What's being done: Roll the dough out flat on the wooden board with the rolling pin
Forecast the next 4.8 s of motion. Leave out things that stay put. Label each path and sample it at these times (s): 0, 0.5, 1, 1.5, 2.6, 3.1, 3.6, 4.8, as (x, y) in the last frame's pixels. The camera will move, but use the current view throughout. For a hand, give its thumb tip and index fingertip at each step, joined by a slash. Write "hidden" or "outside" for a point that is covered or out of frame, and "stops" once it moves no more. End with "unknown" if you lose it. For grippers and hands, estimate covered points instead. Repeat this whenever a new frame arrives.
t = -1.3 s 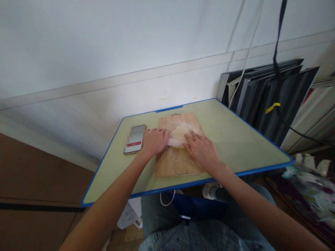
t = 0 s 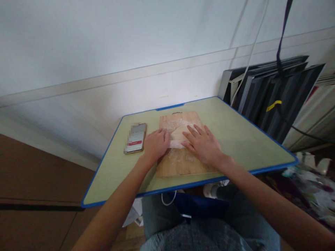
wooden rolling pin: (177, 144) (181, 137) (180, 136) (183, 141) (183, 149) (180, 148) (180, 150) (185, 150)
left hand: (167, 134)/(167, 133) (168, 127)/(167, 132) (169, 126)/(168, 131) (171, 135)/(170, 133) (174, 157)/(172, 144) (176, 164)/(171, 149) (177, 164)/(173, 148) (178, 164)/(176, 153)
right hand: (183, 143)/(183, 133) (184, 120)/(186, 122) (186, 123)/(185, 123) (186, 127)/(186, 121) (198, 124)/(194, 119) (182, 112)/(180, 109) (180, 120)/(182, 113) (192, 119)/(189, 113)

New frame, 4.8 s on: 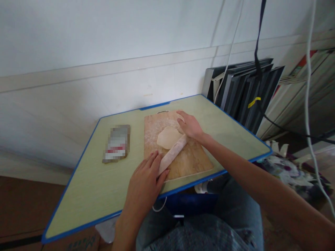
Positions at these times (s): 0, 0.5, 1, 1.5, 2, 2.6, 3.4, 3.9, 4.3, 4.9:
wooden rolling pin: (173, 152) (170, 148) (169, 136) (180, 137) (185, 137) (188, 135) (187, 134) (179, 132) (176, 133) (186, 132)
left hand: (166, 169)/(164, 157) (154, 154)/(152, 148) (157, 131)/(151, 127) (173, 117)/(173, 116) (181, 116)/(181, 115) (181, 113)/(182, 114) (185, 114)/(186, 114) (174, 113)/(177, 112) (173, 115)/(178, 115) unknown
right hand: (179, 119)/(176, 113) (185, 136)/(179, 132) (187, 150)/(183, 138) (186, 150)/(184, 138) (188, 149)/(186, 134) (192, 147)/(189, 131) (194, 151)/(186, 135) (181, 154)/(173, 143) (181, 154)/(169, 144) (190, 157)/(178, 138)

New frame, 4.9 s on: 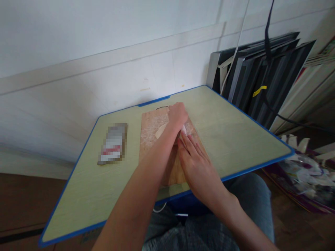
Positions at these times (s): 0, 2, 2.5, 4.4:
wooden rolling pin: (184, 132) (173, 128) (178, 122) (174, 127)
right hand: (189, 161)/(174, 139) (178, 152)/(177, 134) (183, 130)/(184, 117) (184, 130)/(191, 129)

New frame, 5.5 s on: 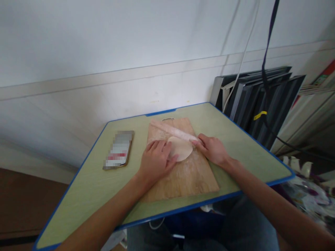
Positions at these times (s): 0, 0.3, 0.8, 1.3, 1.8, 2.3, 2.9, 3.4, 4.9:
wooden rolling pin: (178, 133) (174, 145) (175, 146) (177, 147) (177, 149) (172, 150) (171, 153) (169, 156) (166, 155)
left hand: (175, 155)/(171, 145) (156, 137)/(154, 144) (163, 137)/(157, 148) (162, 136)/(156, 148) (162, 138)/(159, 146) (160, 136)/(153, 146) (159, 140)/(152, 151) (157, 148)/(155, 154) (151, 149)/(154, 146)
right hand: (193, 142)/(198, 146) (189, 149)/(196, 147) (184, 144)/(193, 152) (185, 139)/(195, 152) (189, 146)/(194, 155) (182, 145)/(189, 156) (183, 151)/(189, 158) (182, 159)/(187, 163) (179, 151)/(180, 138)

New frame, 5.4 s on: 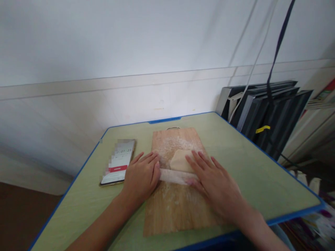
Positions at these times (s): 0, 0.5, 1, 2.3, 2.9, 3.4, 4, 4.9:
wooden rolling pin: (175, 177) (175, 178) (175, 173) (177, 174) (168, 153) (169, 153) (170, 162) (171, 163)
left hand: (158, 163)/(162, 159) (158, 164)/(162, 158) (158, 163)/(161, 158) (156, 165)/(160, 159) (155, 162)/(156, 153) (156, 159)/(149, 166) (155, 167)/(148, 177) (154, 167)/(147, 178)
right hand: (186, 180)/(186, 158) (186, 180)/(187, 157) (187, 165)/(187, 149) (192, 182)/(194, 175) (183, 149)/(181, 143) (184, 144)/(185, 142) (186, 145)/(190, 151) (189, 145)/(192, 152)

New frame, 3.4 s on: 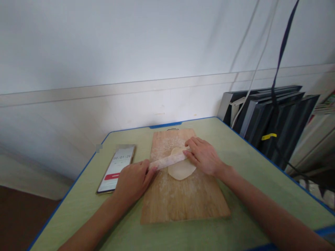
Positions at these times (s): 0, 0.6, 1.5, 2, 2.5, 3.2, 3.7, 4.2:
wooden rolling pin: (169, 160) (169, 170) (170, 171) (170, 170) (168, 167) (168, 166) stops
left hand: (155, 166)/(148, 174) (154, 175)/(147, 185) (153, 175)/(146, 186) (149, 170)/(144, 182) (147, 166)/(142, 179) (147, 164)/(144, 179) (148, 163)/(145, 179) (148, 162)/(145, 177)
right hand: (185, 151)/(185, 149) (186, 152)/(190, 158) (190, 152)/(193, 159) (190, 150)/(192, 157) (189, 149)/(191, 154) (189, 149)/(190, 153) (187, 149)/(189, 152) unknown

